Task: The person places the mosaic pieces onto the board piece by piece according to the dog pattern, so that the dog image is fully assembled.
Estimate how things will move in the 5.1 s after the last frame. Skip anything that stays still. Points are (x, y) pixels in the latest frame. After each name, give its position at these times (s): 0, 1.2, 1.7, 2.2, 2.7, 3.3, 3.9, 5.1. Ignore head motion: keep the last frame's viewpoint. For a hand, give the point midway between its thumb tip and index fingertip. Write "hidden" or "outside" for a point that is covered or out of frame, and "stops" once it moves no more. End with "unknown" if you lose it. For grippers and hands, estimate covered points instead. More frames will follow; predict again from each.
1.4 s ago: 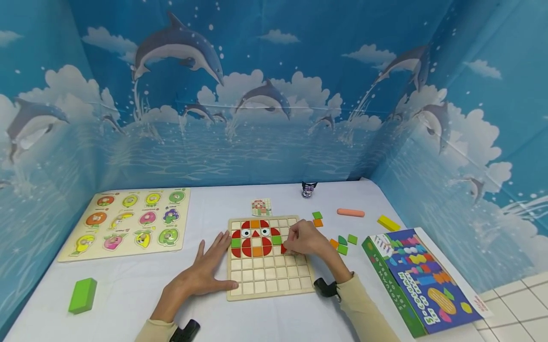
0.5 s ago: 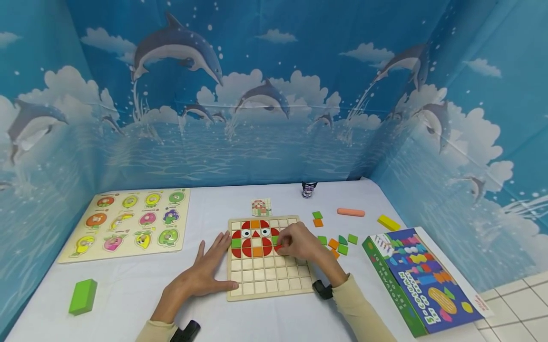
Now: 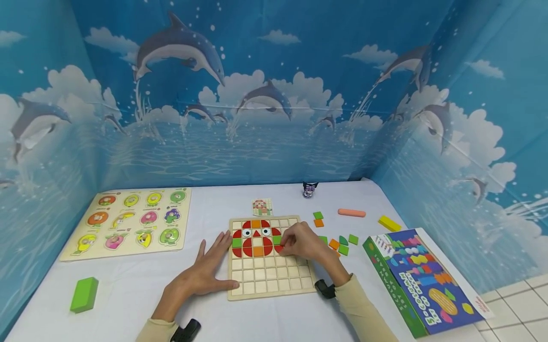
green square tile: (318, 216) (318, 216) (318, 216) (318, 216) (318, 216) (318, 216) (319, 219) (258, 262)
right hand: (289, 252) (260, 246) (257, 247) (262, 244) (324, 226) (327, 215) (327, 218) (268, 260)

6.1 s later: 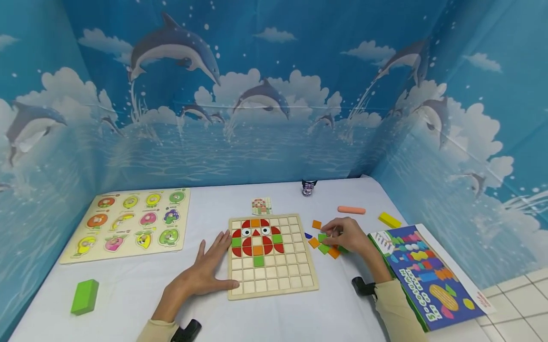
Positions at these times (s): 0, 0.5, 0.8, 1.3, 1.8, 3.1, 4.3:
orange square tile: (313, 243) (313, 243) (313, 242) (314, 243) (283, 252) (270, 260) (270, 260)
right hand: (330, 237) (324, 241) (324, 243) (326, 241) (292, 249) (292, 241) (327, 226)

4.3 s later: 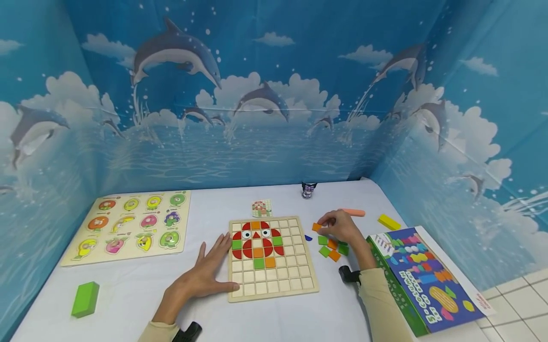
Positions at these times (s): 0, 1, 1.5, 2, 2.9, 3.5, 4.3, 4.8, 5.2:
orange square tile: (317, 227) (282, 262) stops
right hand: (327, 228) (292, 257) (291, 254) (290, 251) (308, 242) (339, 241) (339, 243) (332, 239) (333, 235)

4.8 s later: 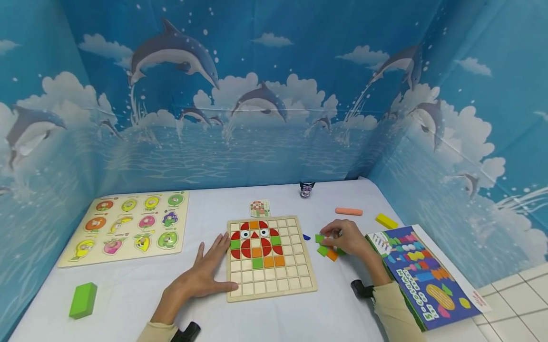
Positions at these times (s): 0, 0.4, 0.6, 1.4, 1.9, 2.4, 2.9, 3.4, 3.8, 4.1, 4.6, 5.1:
teal quarter-circle tile: (340, 240) (340, 240) (340, 240) (340, 240) (340, 244) (337, 243) (298, 258) (290, 261) stops
right hand: (330, 238) (331, 234) (344, 237) (340, 215) (346, 243) (340, 243) (305, 253) (295, 257) (296, 254) (302, 253) (316, 239) (314, 240)

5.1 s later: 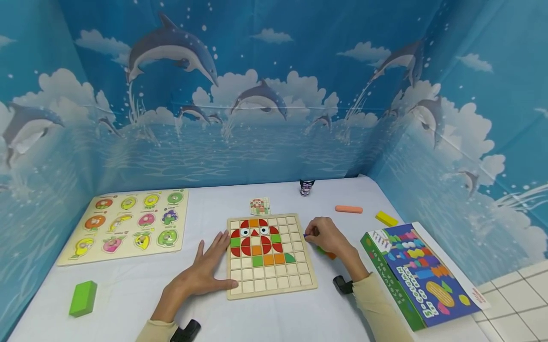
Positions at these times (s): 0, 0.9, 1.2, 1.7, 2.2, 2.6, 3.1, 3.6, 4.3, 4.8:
blue semicircle tile: (307, 236) (298, 248) (299, 253) (300, 256) stops
right hand: (314, 238) (310, 249) (309, 253) (309, 254) (307, 256) (307, 256) (309, 248) (311, 250) (328, 240) (329, 242)

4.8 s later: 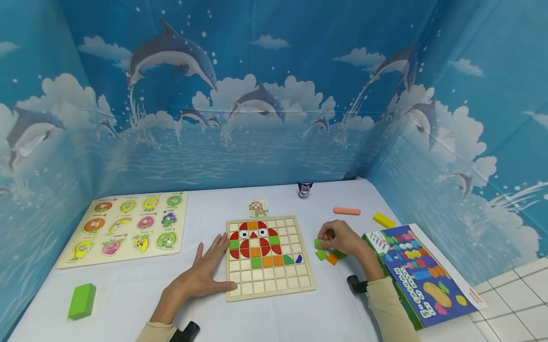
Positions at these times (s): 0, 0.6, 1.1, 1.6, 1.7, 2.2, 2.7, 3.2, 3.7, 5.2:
green square tile: (319, 243) (263, 271) (258, 274) stops
orange square tile: hidden (327, 248) (327, 248) (327, 248) (327, 248) (327, 248) (327, 247) (327, 248) (302, 254) (269, 273)
right hand: (327, 243) (272, 265) (265, 273) (265, 273) (269, 271) (326, 247) (335, 247) (334, 248) (310, 251) (304, 257)

